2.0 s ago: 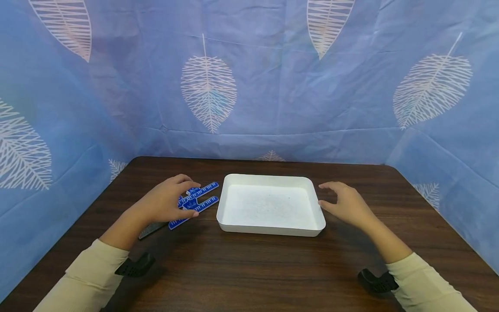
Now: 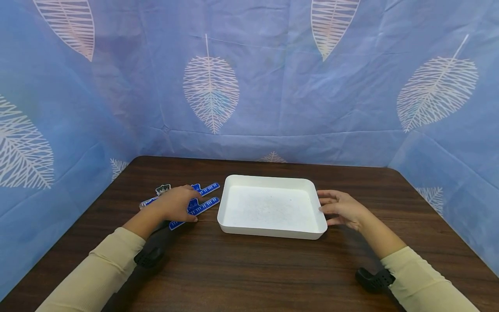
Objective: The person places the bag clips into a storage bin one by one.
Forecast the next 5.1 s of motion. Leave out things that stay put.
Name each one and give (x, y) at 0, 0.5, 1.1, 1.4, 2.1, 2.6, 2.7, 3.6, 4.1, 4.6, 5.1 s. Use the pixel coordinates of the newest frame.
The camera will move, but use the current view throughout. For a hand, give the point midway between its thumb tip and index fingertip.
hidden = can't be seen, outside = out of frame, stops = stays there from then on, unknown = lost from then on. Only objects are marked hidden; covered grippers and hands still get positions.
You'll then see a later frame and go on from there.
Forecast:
blue piano-key clip: (195, 211) (194, 210) (193, 207) (191, 205) (191, 195) (194, 193) (195, 193) (214, 190) (224, 191) (234, 190) (243, 192)
left hand: (206, 211) (205, 211) (203, 210) (202, 207) (199, 197) (204, 195) (205, 195) (223, 193) (233, 194) (242, 193) (250, 196)

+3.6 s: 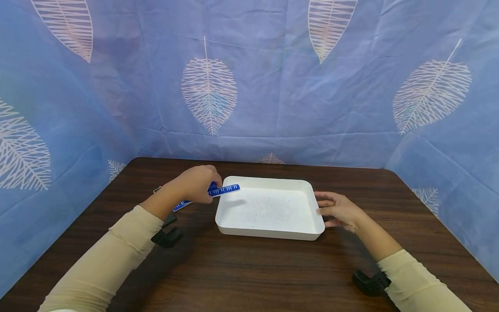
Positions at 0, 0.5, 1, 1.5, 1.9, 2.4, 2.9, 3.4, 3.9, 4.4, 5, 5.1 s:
blue piano-key clip: (212, 192) (222, 192) (232, 191) (241, 194) (247, 195) (252, 195) (254, 197) stops
left hand: (221, 194) (231, 195) (241, 194) (248, 197) (254, 199) (260, 199) (263, 200) (263, 203) (265, 199) (265, 196) (257, 197) (254, 199)

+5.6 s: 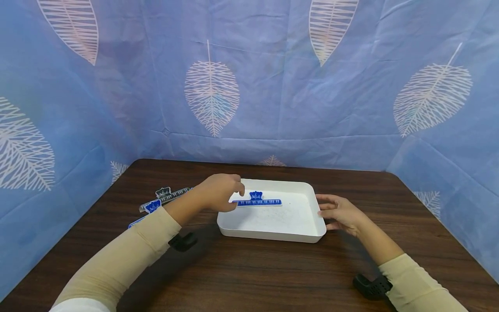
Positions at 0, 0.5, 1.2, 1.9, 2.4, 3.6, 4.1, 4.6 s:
plain black clip: hidden hidden (158, 228) (158, 228) (158, 228) (159, 226) (159, 226) (165, 219)
left hand: (244, 201) (231, 204) (208, 203) (189, 208) (175, 217) (170, 227) (169, 226) (176, 221)

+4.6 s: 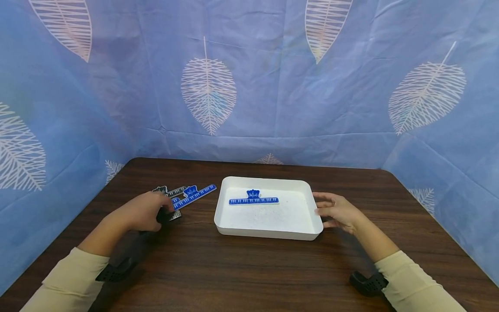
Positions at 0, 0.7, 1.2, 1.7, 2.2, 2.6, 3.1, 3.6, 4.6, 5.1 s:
plain black clip: (161, 218) (178, 211) (189, 207) (198, 203) (207, 198) (216, 196) (223, 193) (232, 191) (241, 198) (238, 207)
left hand: (173, 220) (189, 214) (198, 210) (208, 205) (215, 202) (224, 200) (232, 196) (240, 193) (249, 200) (250, 199)

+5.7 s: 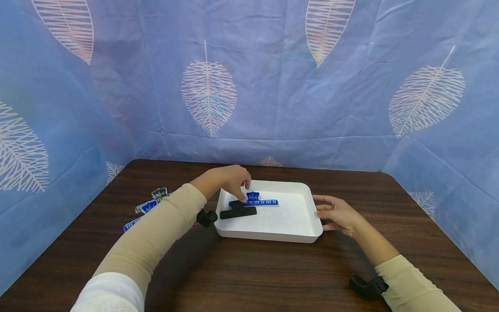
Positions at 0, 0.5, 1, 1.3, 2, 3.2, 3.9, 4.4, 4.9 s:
left hand: (252, 196) (249, 192) (239, 187) (228, 185) (210, 187) (202, 194) stops

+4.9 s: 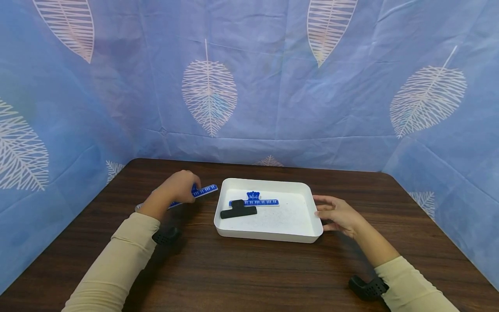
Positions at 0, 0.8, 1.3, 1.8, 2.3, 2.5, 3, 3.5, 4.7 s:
blue piano-key clip: (194, 192) (197, 185) (203, 185) (210, 184) (217, 185) (220, 186) (226, 186) (235, 188) (259, 197)
left hand: (202, 195) (204, 189) (210, 188) (217, 187) (224, 188) (228, 189) (233, 189) (242, 190) (266, 199)

